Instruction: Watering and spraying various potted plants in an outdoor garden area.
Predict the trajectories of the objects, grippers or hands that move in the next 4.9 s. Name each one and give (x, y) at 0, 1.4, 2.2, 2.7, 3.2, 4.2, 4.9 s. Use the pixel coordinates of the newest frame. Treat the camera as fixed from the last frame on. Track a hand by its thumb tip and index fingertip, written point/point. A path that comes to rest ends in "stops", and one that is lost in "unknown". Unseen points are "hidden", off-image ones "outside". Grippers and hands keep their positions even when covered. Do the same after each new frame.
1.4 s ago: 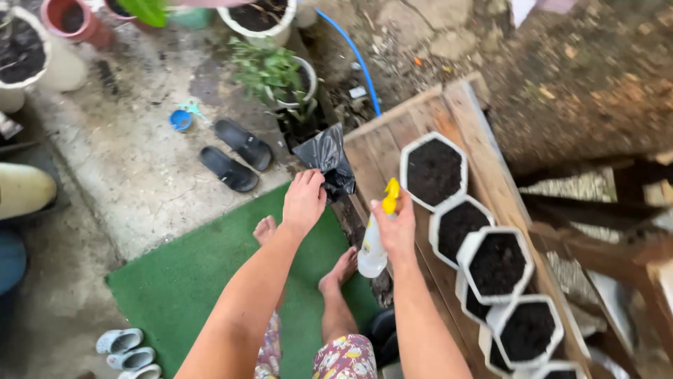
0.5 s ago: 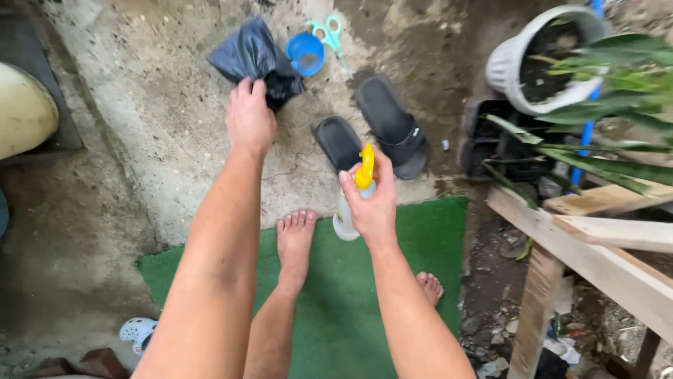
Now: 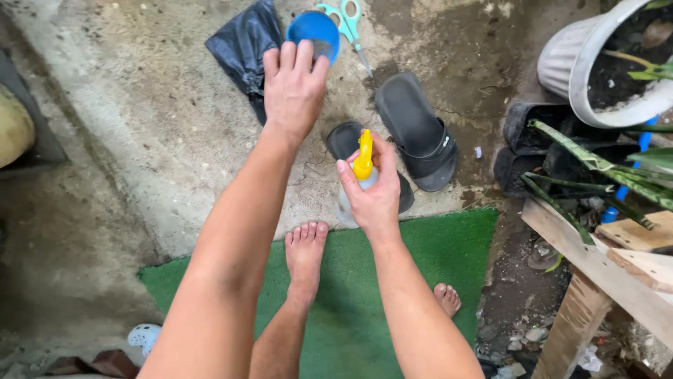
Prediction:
spray bottle with yellow nozzle: (357, 184) (312, 183) (363, 246) (451, 284) outside (428, 237) (421, 214)
black plastic bag: (246, 51) (239, 62) (300, 117) (466, 142) outside hidden hidden
small blue cup: (313, 38) (255, 74) (316, 126) (439, 160) outside hidden hidden
mint green scissors: (349, 27) (256, 54) (373, 42) (373, 42) (373, 42) (373, 42) (364, 68)
left hand: (319, 72)/(317, 69) (255, 74)/(208, 73) (305, 126)/(296, 118) (448, 149)/(444, 124) outside (374, 110)/(377, 89) (351, 99)/(340, 92)
right hand: (339, 166)/(366, 136) (289, 163)/(311, 132) (347, 219)/(377, 188) (450, 262)/(484, 239) outside (414, 222)/(448, 198) (414, 193)/(444, 173)

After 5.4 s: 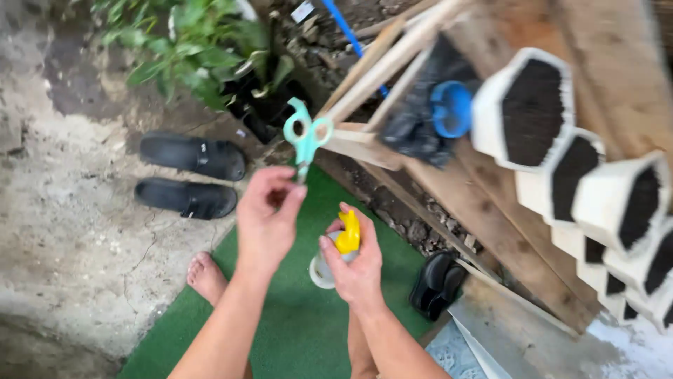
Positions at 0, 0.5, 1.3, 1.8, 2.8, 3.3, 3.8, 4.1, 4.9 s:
spray bottle with yellow nozzle: (334, 253) (526, 260) (568, 242) (565, 240) (655, 313) outside outside outside outside
mint green scissors: (306, 140) (466, 96) (457, 104) stops
white hexagonal pot of soil: (631, 206) (631, 206) (631, 206) (631, 206) (631, 206) (631, 206) (647, 204) outside outside
left hand: (301, 192)/(292, 177) (469, 133)/(466, 129) (565, 161)/(560, 142) (578, 153)/(572, 151) (648, 285)/(607, 289) (619, 262)/(582, 255) (624, 236)/(615, 215) (647, 263)/(638, 238) outside
right hand: (322, 242)/(343, 210) (522, 239)/(545, 207) (582, 189)/(568, 172) (585, 186)/(576, 179) outside outside outside outside unknown

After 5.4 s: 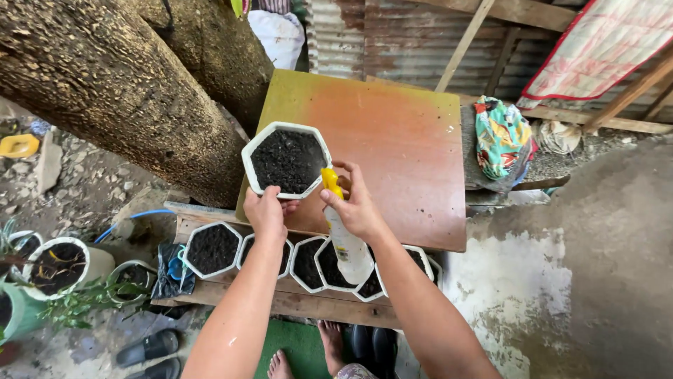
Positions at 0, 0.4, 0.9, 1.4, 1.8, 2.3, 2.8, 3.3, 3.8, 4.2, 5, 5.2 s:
spray bottle with yellow nozzle: (345, 232) (339, 237) (371, 322) (359, 315) (346, 314) (351, 355) (400, 296) (403, 253) (417, 263) (432, 320) (435, 349) outside
white hexagonal pot of soil: (342, 265) (342, 265) (342, 265) (349, 257) (329, 267) (333, 285) (371, 199) (373, 169) stops
white hexagonal pot of soil: (410, 265) (410, 265) (410, 265) (410, 265) (410, 265) (410, 265) (410, 265) (410, 265) (410, 265) (403, 266) (415, 284) (441, 306)
left hand: (276, 188)/(273, 182) (264, 205)/(265, 208) (326, 276)/(317, 276) (336, 274)/(330, 281) (316, 290)/(310, 298) (308, 309)/(301, 321) (348, 221)/(341, 229) (350, 187)/(345, 197) (353, 211)/(351, 220) (382, 271)/(373, 267) (394, 294)/(385, 299) (413, 312)/(404, 316)
right hand: (322, 193)/(335, 165) (316, 199)/(327, 171) (350, 297)/(360, 271) (344, 286)/(360, 266) (331, 287)/(346, 267) (328, 317)/(348, 289) (379, 251)/(402, 221) (382, 210)/(402, 184) (398, 226)/(413, 199) (421, 294)/(432, 278) (422, 314)/(434, 310) (448, 347)/(462, 345)

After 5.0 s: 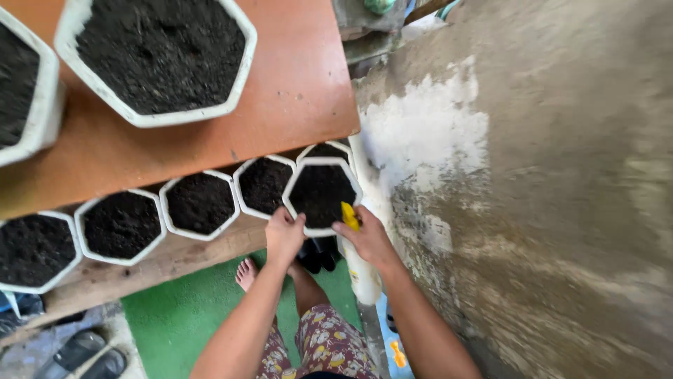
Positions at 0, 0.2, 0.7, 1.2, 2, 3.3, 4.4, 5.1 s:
spray bottle with yellow nozzle: (359, 259) (396, 299) (420, 237) (351, 106) (345, 101) (245, 201) (149, 218) (213, 196)
white hexagonal pot of soil: (15, 89) (15, 89) (15, 89) (15, 89) (15, 89) (15, 89) (4, 5) outside
white hexagonal pot of soil: (322, 195) (352, 216) (381, 79) outside outside outside stops
left hand: (302, 215)/(294, 224) (324, 235)/(315, 243) (339, 111)/(341, 114) outside outside outside outside outside
right hand: (336, 229)/(348, 217) (368, 264)/(382, 253) (396, 177)/(401, 146) (312, 29)/(322, 22) (312, 22)/(316, 22) (193, 134)/(213, 122) (68, 139)/(103, 130) (154, 118)/(173, 105)

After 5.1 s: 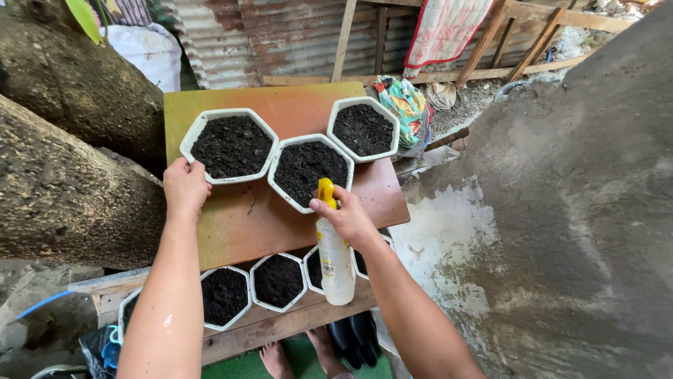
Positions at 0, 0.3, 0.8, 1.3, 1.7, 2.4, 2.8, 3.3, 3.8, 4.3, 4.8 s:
spray bottle with yellow nozzle: (333, 247) (323, 238) (346, 242) (380, 227) (389, 211) (389, 223) (380, 239) (355, 251) (316, 320) (327, 355) (223, 366)
white hexagonal pot of soil: (230, 145) (233, 132) (251, 105) (288, 105) (291, 107) (296, 102) stops
left hand: (198, 162)/(204, 167) (200, 145)/(204, 152) (212, 102)/(212, 106) (254, 90)/(258, 88) (259, 90)/(261, 86) (280, 164)/(278, 167) (274, 172)/(271, 181) (245, 255)/(237, 267) (300, 291)/(313, 290) (297, 285)/(302, 294) (176, 338)/(170, 343)
right hand: (312, 203)/(315, 197) (304, 196)/(306, 189) (332, 204)/(330, 193) (372, 189)/(370, 177) (383, 166)/(382, 163) (370, 185)/(372, 178) (355, 199)/(358, 194) (334, 208)/(336, 195) (302, 292)/(309, 274) (298, 342)/(299, 319) (182, 374)/(190, 342)

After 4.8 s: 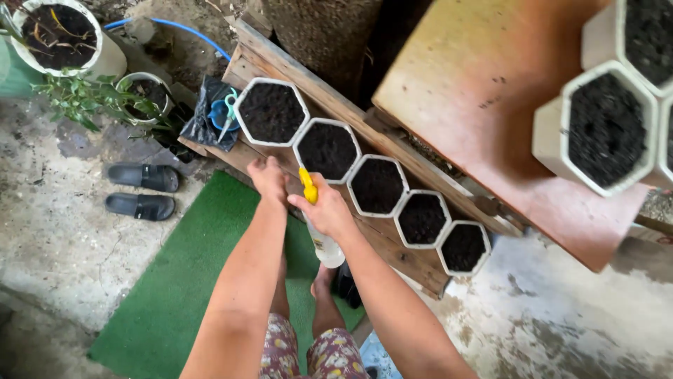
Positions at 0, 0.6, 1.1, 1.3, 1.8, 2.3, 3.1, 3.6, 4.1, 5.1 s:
spray bottle with yellow nozzle: (321, 223) (286, 166) (273, 181) (285, 201) (410, 275) (566, 176) (566, 165) (558, 192) (401, 236) (353, 257)
white hexagonal pot of soil: (270, 112) (263, 104) (246, 119) (237, 144) (380, 122) outside (565, 9) (571, 30) stops
white hexagonal pot of soil: (327, 151) (327, 151) (327, 151) (327, 151) (327, 151) (327, 151) (327, 151) (327, 151) (335, 148) (310, 171)
left hand: (275, 155)/(265, 154) (249, 126)/(243, 137) (232, 147)/(223, 155) (217, 168)/(206, 177) (306, 147)/(295, 162) outside (511, 4)/(499, 14) (531, 0)/(514, 21) (330, 139)/(324, 134) (289, 192)/(284, 190)
right hand: (290, 197)/(308, 176) (260, 135)/(281, 130) (245, 150)/(267, 144) (261, 152)/(281, 147) (375, 210)/(395, 174) (623, 82)/(597, 93) (619, 84)/(595, 95) (615, 113)/(596, 113) (397, 199)/(410, 182) (325, 220)/(342, 209)

